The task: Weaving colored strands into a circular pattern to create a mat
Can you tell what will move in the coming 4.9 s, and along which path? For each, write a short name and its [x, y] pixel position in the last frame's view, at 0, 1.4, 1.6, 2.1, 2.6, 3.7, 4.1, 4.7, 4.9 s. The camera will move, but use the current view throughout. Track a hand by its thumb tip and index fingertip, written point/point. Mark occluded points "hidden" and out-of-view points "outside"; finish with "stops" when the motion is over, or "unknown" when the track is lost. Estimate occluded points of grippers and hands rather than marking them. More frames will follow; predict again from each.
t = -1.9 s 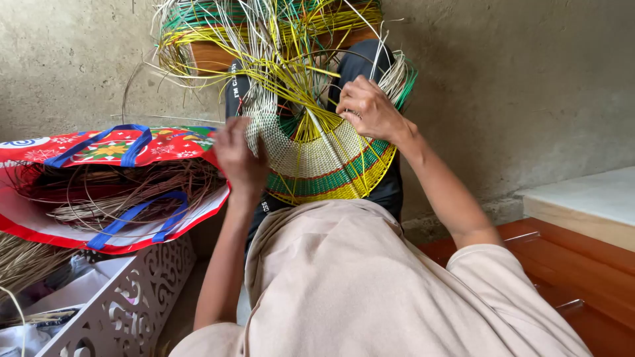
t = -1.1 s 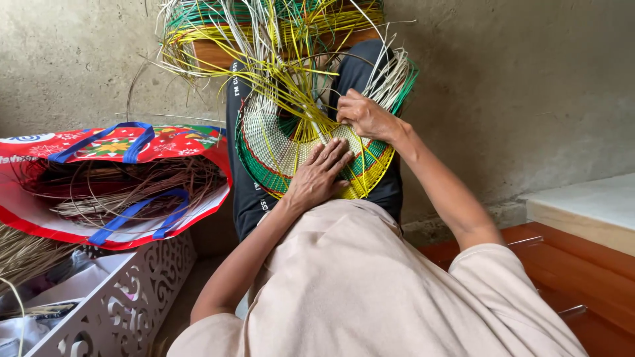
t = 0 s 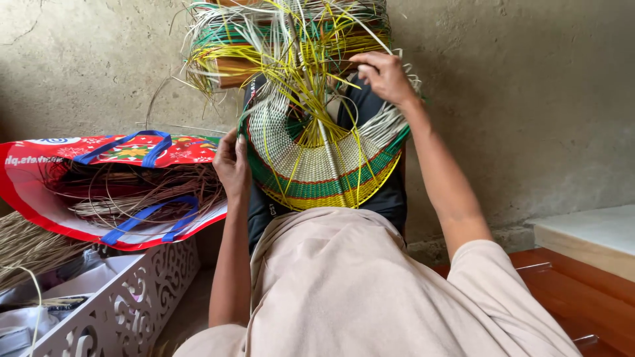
round green, yellow and white woven mat: [319, 154] [323, 157] [322, 159] [331, 139] [340, 143] [334, 145] [333, 142] [341, 141] [343, 139]
left hand: [242, 139]/[240, 129] [257, 112]/[242, 87] [274, 99]/[293, 60] [268, 62]/[275, 44] [275, 100]/[280, 73] [270, 110]/[279, 98] [258, 119]/[271, 106] [272, 136]/[275, 107] [270, 134]/[278, 111]
right hand: [363, 67]/[350, 58] [362, 81]/[350, 71] [359, 79]/[343, 63] [423, 71]/[417, 58] [404, 131]/[410, 129] [398, 135]/[399, 127] [397, 146]/[399, 139] [403, 145]/[406, 135] [406, 139]/[406, 131]

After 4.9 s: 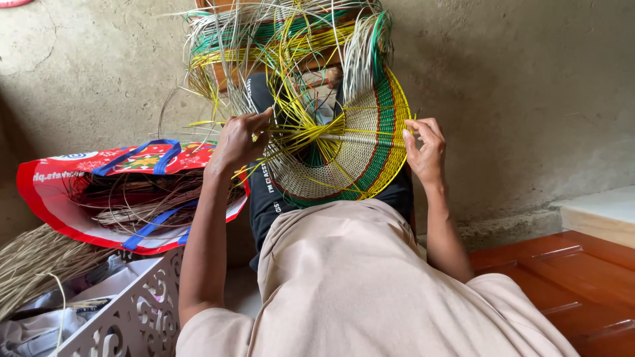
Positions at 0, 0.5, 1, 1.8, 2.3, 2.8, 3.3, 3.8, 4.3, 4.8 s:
round green, yellow and white woven mat: [339, 137] [347, 134] [348, 133] [364, 89] [388, 57] [311, 123] [322, 159] [331, 157] [344, 157] [340, 150]
left hand: [266, 137]/[272, 114] [263, 137]/[275, 116] [266, 135]/[274, 94] [292, 151]/[296, 140] [299, 155]/[297, 141] [189, 177]/[223, 179] [267, 177]/[261, 167] [282, 187]/[273, 196] [294, 192]/[283, 201] [296, 202]/[273, 211]
right hand: [404, 131]/[404, 123] [310, 151]/[308, 150] [311, 153]/[310, 155] [423, 104]/[427, 92] [458, 88]/[463, 85] [354, 174]/[336, 174] [351, 178]/[348, 175] [344, 137]/[360, 123] [280, 156]/[276, 151] [380, 113]/[374, 106]

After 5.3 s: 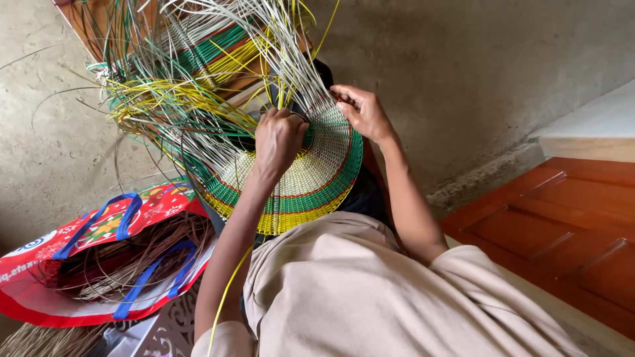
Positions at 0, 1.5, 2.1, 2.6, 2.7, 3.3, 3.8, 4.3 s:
left hand: [310, 126]/[300, 130] [292, 133]/[287, 134] [297, 132]/[291, 135] [284, 153]/[282, 163] [277, 156]/[274, 162] [299, 147]/[299, 151] [291, 139]/[292, 147] [282, 138]/[283, 145]
right hand: [337, 107]/[331, 90] [334, 110]/[329, 92] [332, 110]/[329, 98] [331, 110]/[328, 99] [331, 110]/[326, 100] [313, 108]/[311, 115] [291, 109]/[295, 104] [268, 89]/[272, 94]

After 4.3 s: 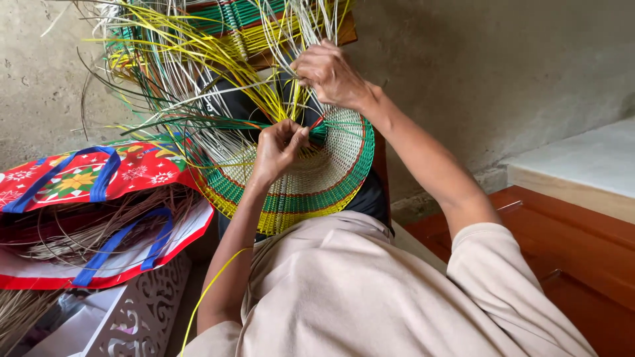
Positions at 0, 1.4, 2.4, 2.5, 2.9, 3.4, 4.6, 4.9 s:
round green, yellow and white woven mat: [288, 169] [278, 168] [285, 178] [285, 179] [286, 178] [278, 178] [270, 185] [271, 182]
left hand: [306, 132]/[305, 139] [214, 200]/[207, 203] [246, 227]/[241, 234] [267, 234]/[260, 245] [244, 255]/[240, 258] [206, 226]/[210, 226] [207, 218]/[207, 216] [199, 212]/[203, 207]
right hand: [301, 76]/[305, 82] [295, 69]/[296, 70] [243, 196]/[234, 191] [235, 205]/[229, 191] [222, 195]/[213, 176] [286, 222]/[276, 203] [329, 134]/[323, 127] [320, 150]/[314, 143]

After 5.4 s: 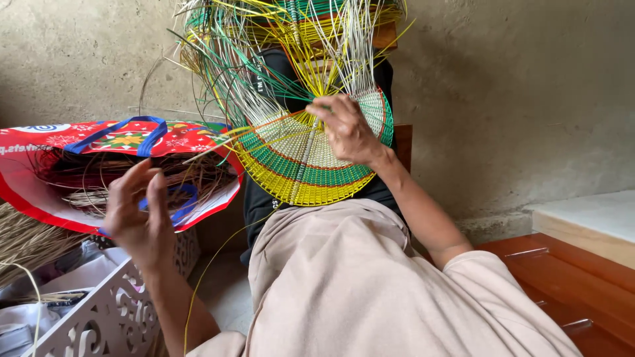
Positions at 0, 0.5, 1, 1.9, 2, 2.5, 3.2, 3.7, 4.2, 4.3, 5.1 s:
round green, yellow and white woven mat: [308, 144] [311, 142] [307, 135] [300, 135] [294, 136] [291, 140] [299, 136] [304, 136] [319, 138] stops
left hand: [159, 176]/[145, 163] [321, 163]/[303, 135] [290, 34]/[295, 47] [284, 163]/[283, 149] [246, 173]/[242, 165] [247, 176]/[243, 167] [226, 179]/[230, 177] [229, 181]/[242, 186] [259, 167]/[259, 178] [258, 167]/[258, 178] [256, 171]/[255, 181]
right hand: [331, 122]/[309, 108] [344, 99]/[337, 94] [344, 97]/[343, 98] [299, 120]/[297, 120] [276, 134]/[274, 136] [259, 159]/[276, 164] [239, 194]/[231, 182] [274, 194]/[271, 194] [299, 200]/[287, 197] [302, 200]/[284, 189] [390, 86]/[384, 68]

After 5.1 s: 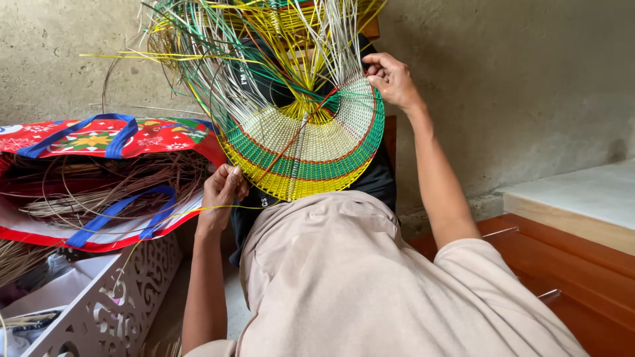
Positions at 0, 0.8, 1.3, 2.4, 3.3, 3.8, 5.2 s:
left hand: [237, 170]/[237, 180] [213, 164]/[215, 175] [221, 161]/[222, 171] [275, 156]/[271, 162] [246, 187]/[243, 194] [243, 192]/[241, 198] [252, 178]/[249, 167]
right hand: [371, 80]/[364, 61] [378, 87]/[370, 71] [377, 89]/[370, 72] [386, 90]/[379, 72] [387, 77]/[378, 64] [245, 179]/[247, 183] [267, 157]/[276, 161]

